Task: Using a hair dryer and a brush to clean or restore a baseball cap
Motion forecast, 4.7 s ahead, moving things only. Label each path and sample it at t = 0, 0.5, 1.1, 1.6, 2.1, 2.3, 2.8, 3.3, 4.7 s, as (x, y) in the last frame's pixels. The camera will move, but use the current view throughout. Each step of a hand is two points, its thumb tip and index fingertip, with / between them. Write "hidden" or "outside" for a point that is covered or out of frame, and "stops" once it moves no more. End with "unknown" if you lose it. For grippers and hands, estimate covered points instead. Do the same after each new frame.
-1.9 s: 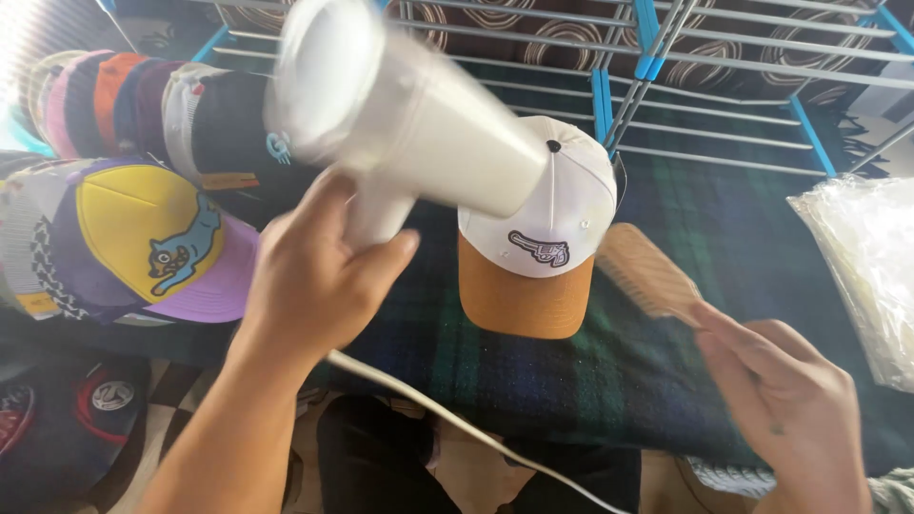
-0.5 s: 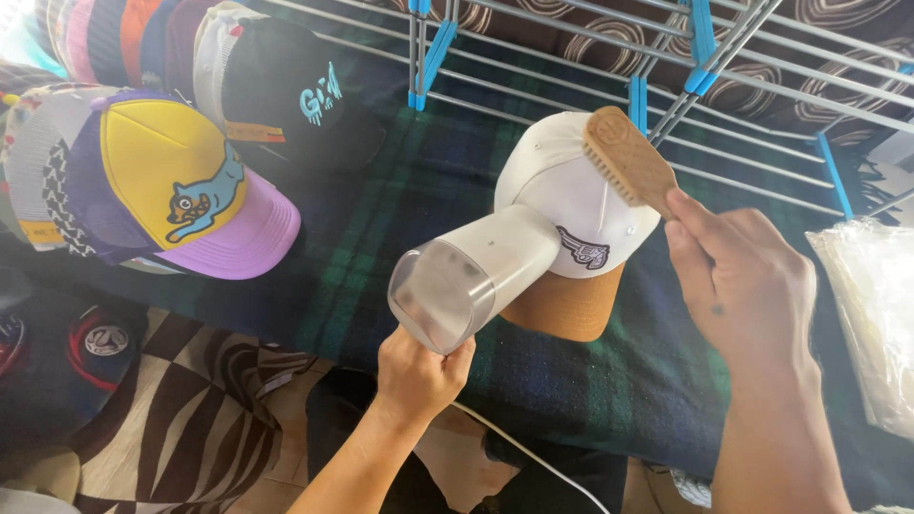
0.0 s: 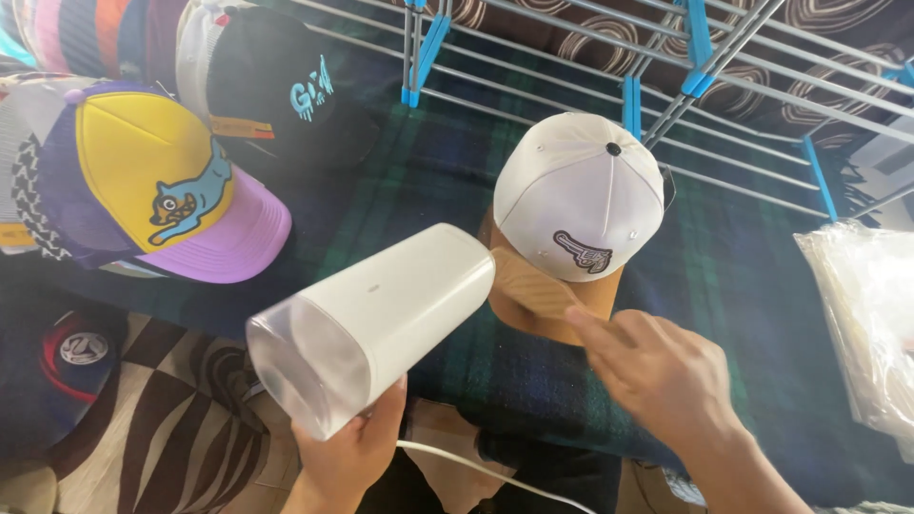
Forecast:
white handheld steamer (hair dryer style): (374, 321) (660, 89) (520, 206) (483, 260) (471, 275) (431, 287) (361, 298) (347, 288) (751, 312)
wooden brush: (534, 288) (661, 321) (713, 315) (716, 291) (620, 169) (579, 193) (507, 265) (497, 348) (840, 364)
left hand: (393, 372)/(377, 345) (545, 175)/(560, 117) (481, 279)/(481, 243) (470, 311)/(466, 301) (451, 334)/(446, 310) (418, 348)/(390, 310) (376, 354)/(365, 338) (383, 345)/(346, 294) (659, 300)/(723, 264)
right hand: (602, 331)/(575, 310) (711, 399)/(706, 367) (752, 399)/(754, 371) (750, 373)/(761, 348) (674, 233)/(667, 207) (630, 265)/(617, 233) (559, 320)/(541, 288) (571, 380)/(543, 358) (843, 439)/(859, 419)

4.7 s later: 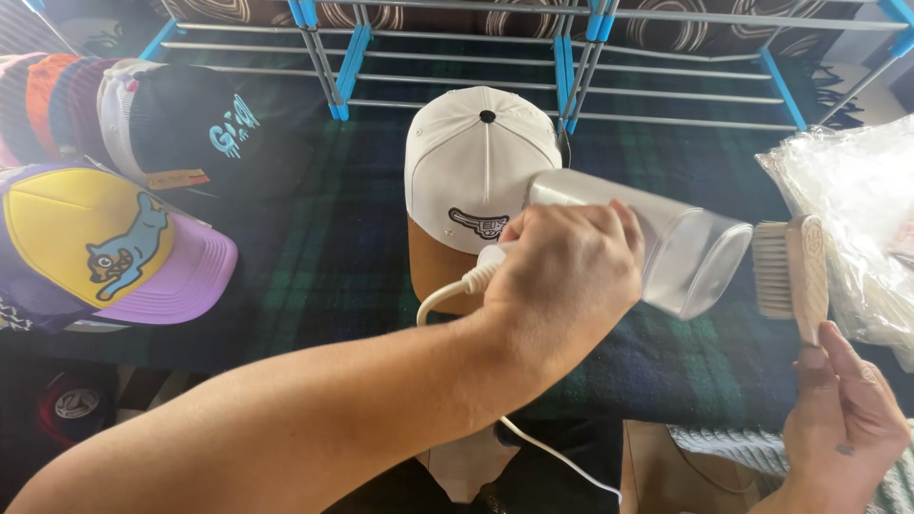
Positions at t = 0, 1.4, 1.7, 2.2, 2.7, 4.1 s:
white handheld steamer (hair dryer style): (650, 240) (620, 239) (579, 283) (551, 310) (312, 284) (278, 302)
wooden brush: (800, 276) (731, 279) (690, 242) (539, 121) (552, 173) (578, 276)
left hand: (562, 248)/(616, 199) (517, 235)/(554, 184) (493, 278)/(549, 253) (448, 310)/(487, 283) (332, 353)/(265, 305) (328, 363)/(276, 323)
right hand: (811, 353)/(831, 329) (735, 322)/(746, 297) (720, 318)/(729, 291) (601, 185)/(591, 162) (606, 238)/(602, 214) (611, 341)/(607, 319)

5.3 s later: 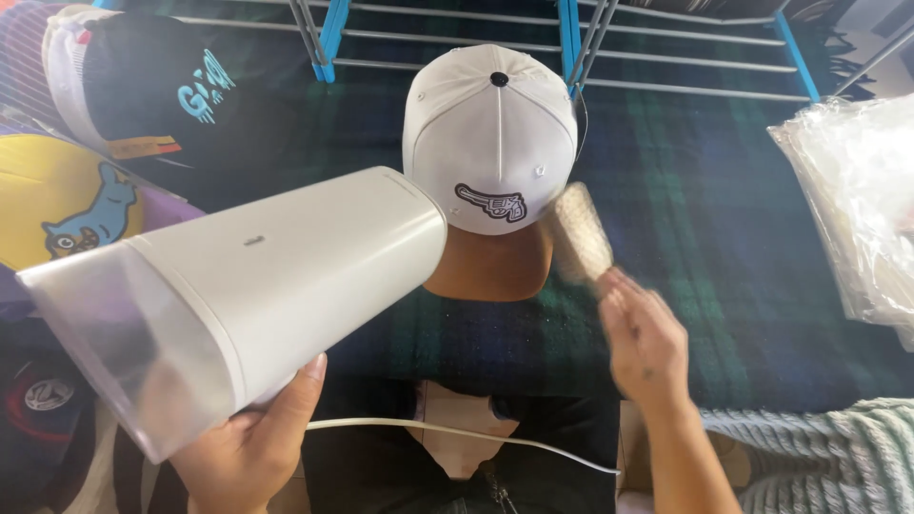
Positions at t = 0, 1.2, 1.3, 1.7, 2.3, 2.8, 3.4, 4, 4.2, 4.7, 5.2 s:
white handheld steamer (hair dryer style): (250, 293) (673, 259) (662, 264) (557, 313) (367, 196) (487, 246) (559, 267) (252, 325) (201, 331) (225, 336) (217, 329)
wooden brush: (581, 236) (731, 325) (726, 324) (716, 313) (680, 300) (667, 298) (604, 281) (526, 259) (460, 302) (476, 164) (442, 137)
left hand: (313, 360)/(224, 308) (560, 301)/(595, 268) (555, 288)/(577, 282) (425, 358)/(475, 283) (329, 288)/(336, 214) (398, 326)/(419, 250) (453, 327)/(482, 250) (269, 409)/(252, 399) (246, 403)/(215, 366) (264, 403)/(247, 397) (267, 394)/(250, 407)
right hand: (608, 309)/(609, 277) (748, 398)/(757, 374) (747, 398)/(756, 372) (741, 388)/(746, 361) (710, 370)/(719, 342) (699, 370)/(703, 342) (660, 332)/(657, 306) (579, 329)/(568, 302) (535, 339)/(514, 311) (554, 233)/(545, 218) (521, 217)/(485, 165)

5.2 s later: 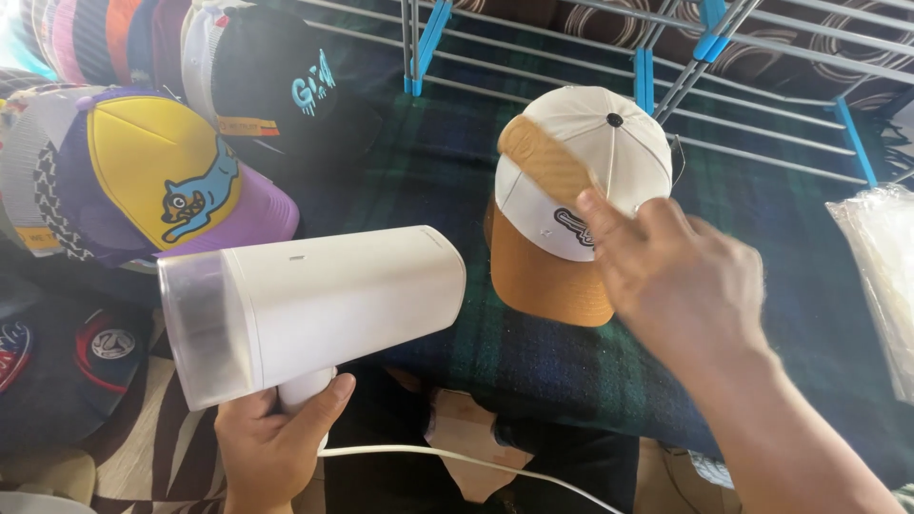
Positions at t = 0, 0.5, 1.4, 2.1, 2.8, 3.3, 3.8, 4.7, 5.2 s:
white handheld steamer (hair dryer style): (307, 310) (306, 311) (402, 233) (547, 285) (694, 348) (770, 309) (610, 370) (259, 309) (264, 311)
wooden brush: (547, 164) (509, 263) (555, 299) (689, 349) (745, 394) (766, 385) (675, 311) (547, 175) (482, 155)
left hand: (343, 380)/(325, 391) (340, 382)/(310, 343) (387, 324)/(374, 288) (461, 350)/(501, 281) (548, 349)/(603, 301) (657, 307)/(678, 311) (468, 386)/(525, 335) (299, 379)/(278, 343) (299, 385)/(292, 366)
right hand: (610, 250)/(585, 196) (567, 315)/(545, 277) (623, 352)/(604, 319) (742, 424)/(734, 391) (766, 449)/(765, 420) (788, 452)/(797, 426) (706, 382)/(706, 356) (618, 231)/(665, 257) (518, 118)/(535, 143)

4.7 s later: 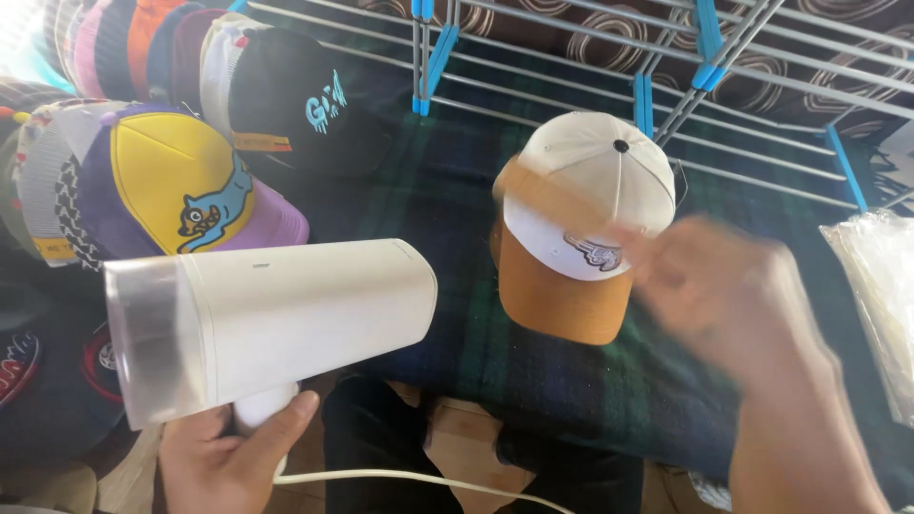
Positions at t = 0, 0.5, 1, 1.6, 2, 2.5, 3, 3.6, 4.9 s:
white handheld steamer (hair dryer style): (271, 326) (275, 328) (290, 323) (385, 216) (376, 179) (404, 158) (458, 83) (679, 29) (730, 86)
wooden brush: (554, 200) (491, 179) (567, 77) (603, 109) (623, 126) (627, 113) (661, 199) (685, 153) (710, 216)
left hand: (310, 396)/(289, 360) (307, 402)/(302, 382) (358, 411)/(324, 377) (390, 295)/(367, 258) (387, 269)/(355, 239) (410, 250)/(382, 212) (445, 201)/(414, 193) (554, 132)/(593, 55) (698, 60)/(685, 55)
right hand: (623, 255)/(668, 281) (527, 144)/(543, 168) (649, 58)/(634, 59) (617, 142)/(623, 160) (704, 136)/(686, 121) (665, 131)/(663, 140) (659, 216)/(641, 216) (707, 177)/(700, 171) (735, 252)/(721, 249)

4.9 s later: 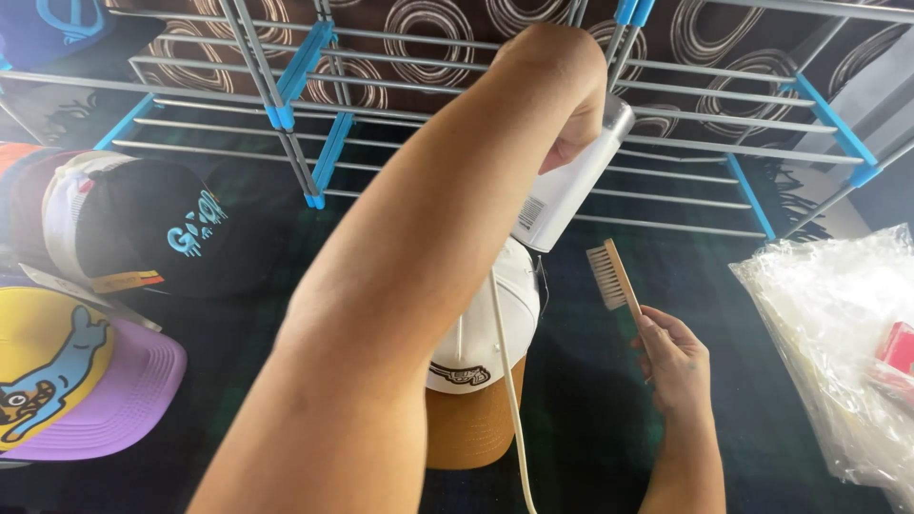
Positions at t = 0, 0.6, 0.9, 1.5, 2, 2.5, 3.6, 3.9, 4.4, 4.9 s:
white handheld steamer (hair dryer style): (574, 178) (543, 103) (520, 133) (464, 125) (390, 168) (302, 156) (220, 173) (272, 161) (271, 161) (240, 175)
wooden brush: (615, 278) (607, 277) (608, 278) (622, 274) (513, 217) (491, 191) (482, 182) (475, 193) (465, 208) (440, 193)
left hand: (532, 161)/(530, 149) (487, 133)/(485, 86) (449, 162)/(455, 130) (419, 143)/(411, 134) (354, 187)/(348, 184) (237, 211)/(268, 180) (152, 265)/(191, 235) (197, 248)/(238, 210) (204, 243)/(241, 202) (173, 258)/(207, 213)
right hand: (644, 316)/(634, 311) (632, 315)/(634, 310) (634, 315)/(629, 311) (647, 314)/(644, 310) (585, 238)/(570, 223) (536, 195)/(536, 194) (545, 176)/(532, 170) (526, 249)/(524, 250) (492, 202)/(499, 208) (481, 184)/(483, 181)

